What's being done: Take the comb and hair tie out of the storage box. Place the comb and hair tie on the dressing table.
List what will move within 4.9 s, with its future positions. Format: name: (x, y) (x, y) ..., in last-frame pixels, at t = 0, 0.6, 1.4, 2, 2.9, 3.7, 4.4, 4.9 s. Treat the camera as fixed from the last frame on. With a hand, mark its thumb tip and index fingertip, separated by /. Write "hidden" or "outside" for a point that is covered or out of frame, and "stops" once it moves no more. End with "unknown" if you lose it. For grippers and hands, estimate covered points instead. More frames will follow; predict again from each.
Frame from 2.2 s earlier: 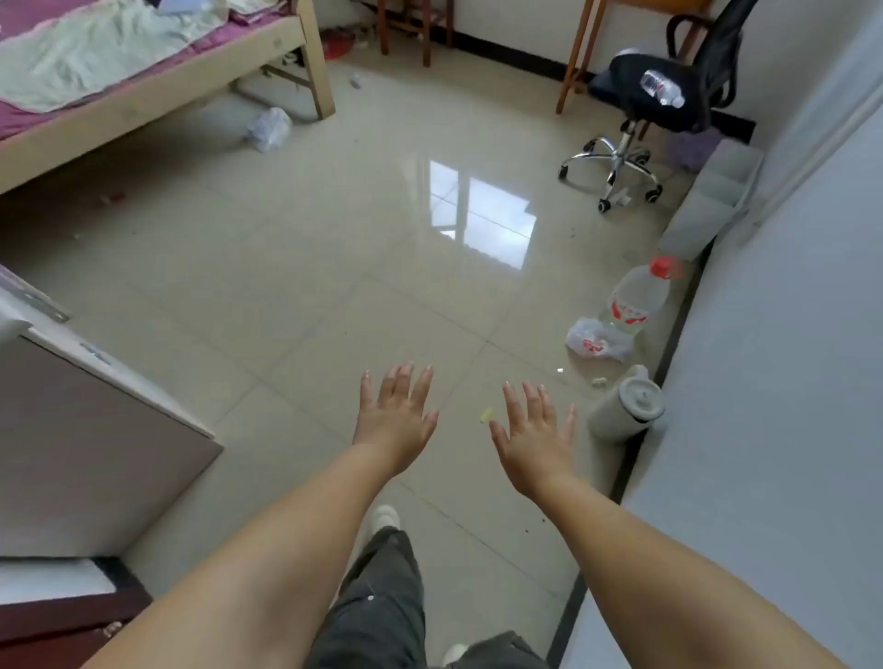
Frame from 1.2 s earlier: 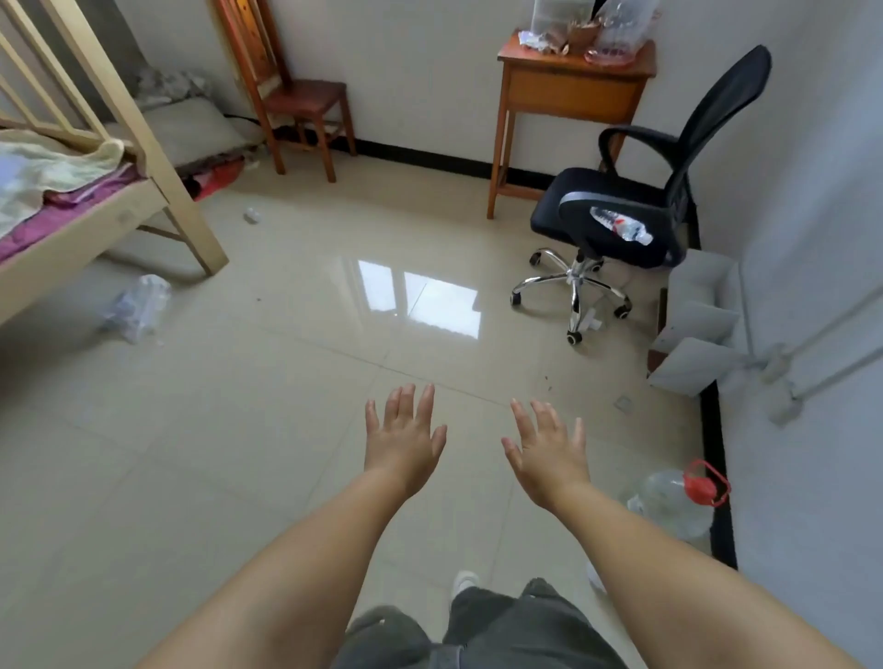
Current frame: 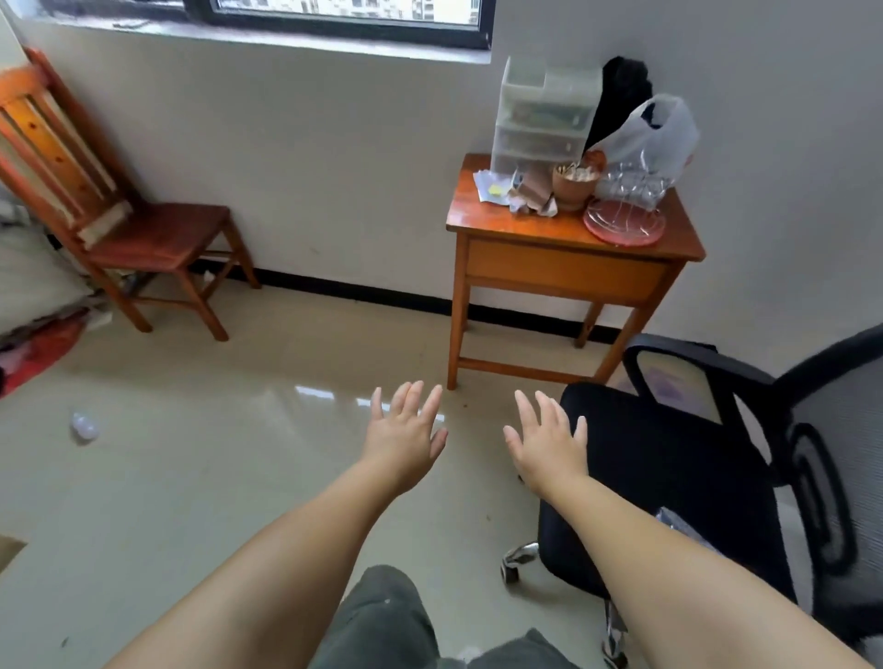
pair of teal combs: hidden hidden (560, 119) (560, 119) (536, 129) (534, 109) (281, 215) outside
beige scrunchie hair tie: hidden hidden (519, 112) (519, 112) (518, 159) (510, 128) (238, 274) outside
left hand: (442, 421)/(433, 379) (465, 175)/(463, 155) (507, 96)/(511, 97) (515, 103)/(516, 90) (510, 135)/(515, 131) (504, 117)/(505, 116) (228, 279)/(228, 268) outside
right hand: (511, 422)/(523, 388) (516, 186)/(525, 190) (545, 144)/(542, 132) (540, 151)/(528, 150) (551, 144)/(555, 142) (542, 132)/(539, 133) (306, 248)/(299, 250) outside

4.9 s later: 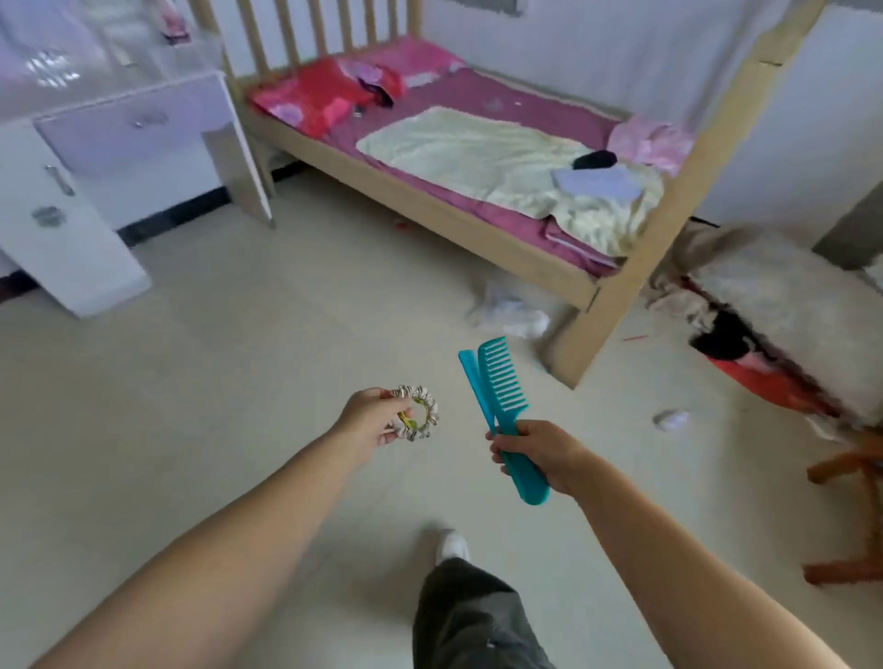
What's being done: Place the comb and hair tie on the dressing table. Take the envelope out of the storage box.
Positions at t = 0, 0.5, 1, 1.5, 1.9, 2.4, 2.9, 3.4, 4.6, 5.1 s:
pair of teal combs: (504, 411) (306, 208) (219, 108) (152, 53) (107, 50) (99, 53) (109, 59) (102, 54) hidden hidden
beige scrunchie hair tie: (413, 412) (240, 246) (166, 110) (107, 69) (75, 56) (88, 76) (86, 75) (86, 75) hidden hidden
left hand: (413, 401)/(410, 402) (237, 255)/(234, 250) (168, 122)/(164, 118) (110, 85)/(109, 82) (81, 71)/(80, 68) (85, 84)/(81, 89) (85, 100)/(72, 95) (113, 67)/(119, 63) (250, 297)/(277, 305) (315, 645)/outside
right hand: (493, 444)/(488, 441) (313, 243)/(313, 247) (225, 135)/(234, 143) (163, 83)/(166, 83) (120, 76)/(128, 83) (124, 84)/(127, 79) (134, 84)/(145, 85) (152, 75)/(167, 74) (164, 374)/(174, 397) outside

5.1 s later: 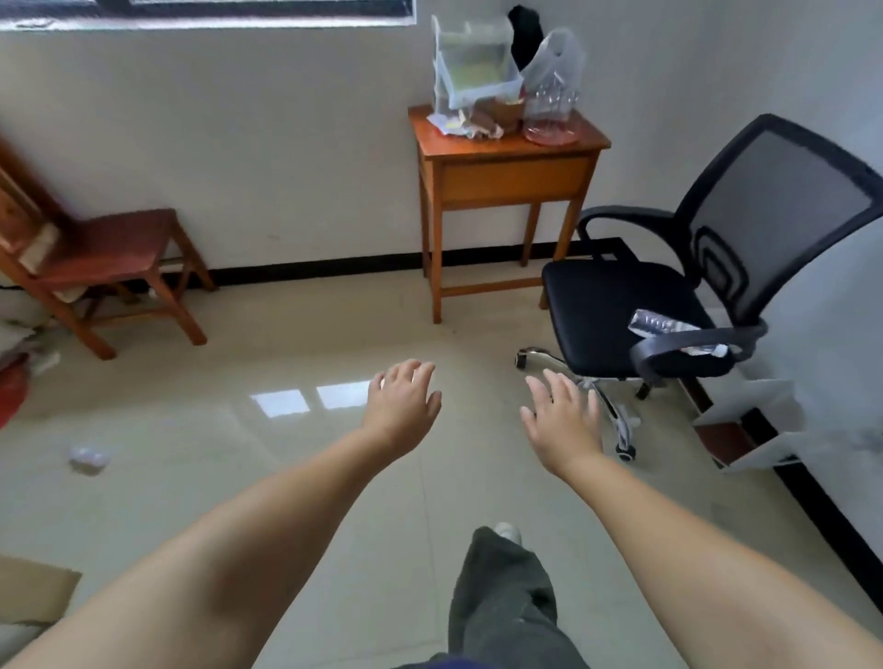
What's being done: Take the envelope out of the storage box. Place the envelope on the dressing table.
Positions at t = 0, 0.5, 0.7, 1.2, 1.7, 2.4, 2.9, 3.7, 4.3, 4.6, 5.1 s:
green cartoon envelope: (476, 74) (476, 74) (476, 74) (476, 74) (473, 92) (486, 93) (477, 77) (328, 155) (232, 432) outside hidden
translucent plastic storage box drawer: (479, 79) (479, 79) (479, 79) (479, 79) (479, 79) (476, 63) (472, 59) hidden hidden hidden hidden
left hand: (435, 391)/(429, 367) (451, 213)/(444, 204) (448, 163)/(443, 155) (454, 101)/(443, 94) (458, 98)/(453, 101) (447, 73)/(438, 80) (442, 63)/(431, 68) (343, 164)/(345, 156) (277, 432)/(264, 425) outside unknown
right hand: (526, 407)/(532, 378) (517, 222)/(520, 209) (507, 169)/(511, 161) (497, 70)/(501, 66) (486, 77)/(493, 91) (491, 76)/(487, 82) (483, 58)/(481, 64) (366, 146)/(358, 145) (221, 371)/(222, 376) outside unknown

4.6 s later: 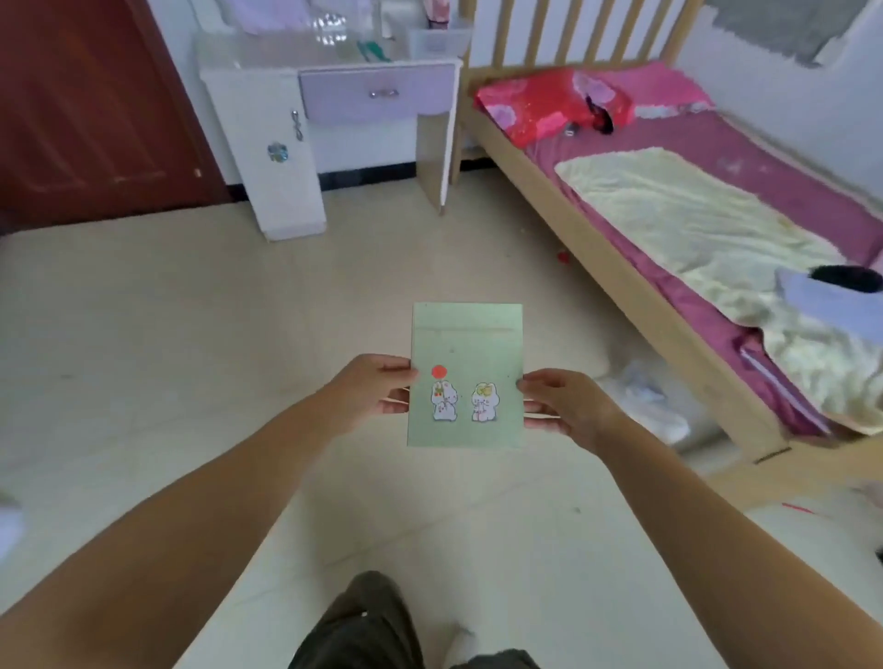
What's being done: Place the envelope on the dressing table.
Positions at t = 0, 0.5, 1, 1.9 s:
green cartoon envelope: (466, 374) (348, 195) (333, 98) (316, 59)
left hand: (419, 377)/(429, 377) (310, 184)/(317, 184) (303, 81)/(308, 82) (298, 47)/(294, 49)
right hand: (517, 385)/(513, 386) (378, 188)/(376, 190) (351, 79)/(351, 80) (325, 44)/(331, 51)

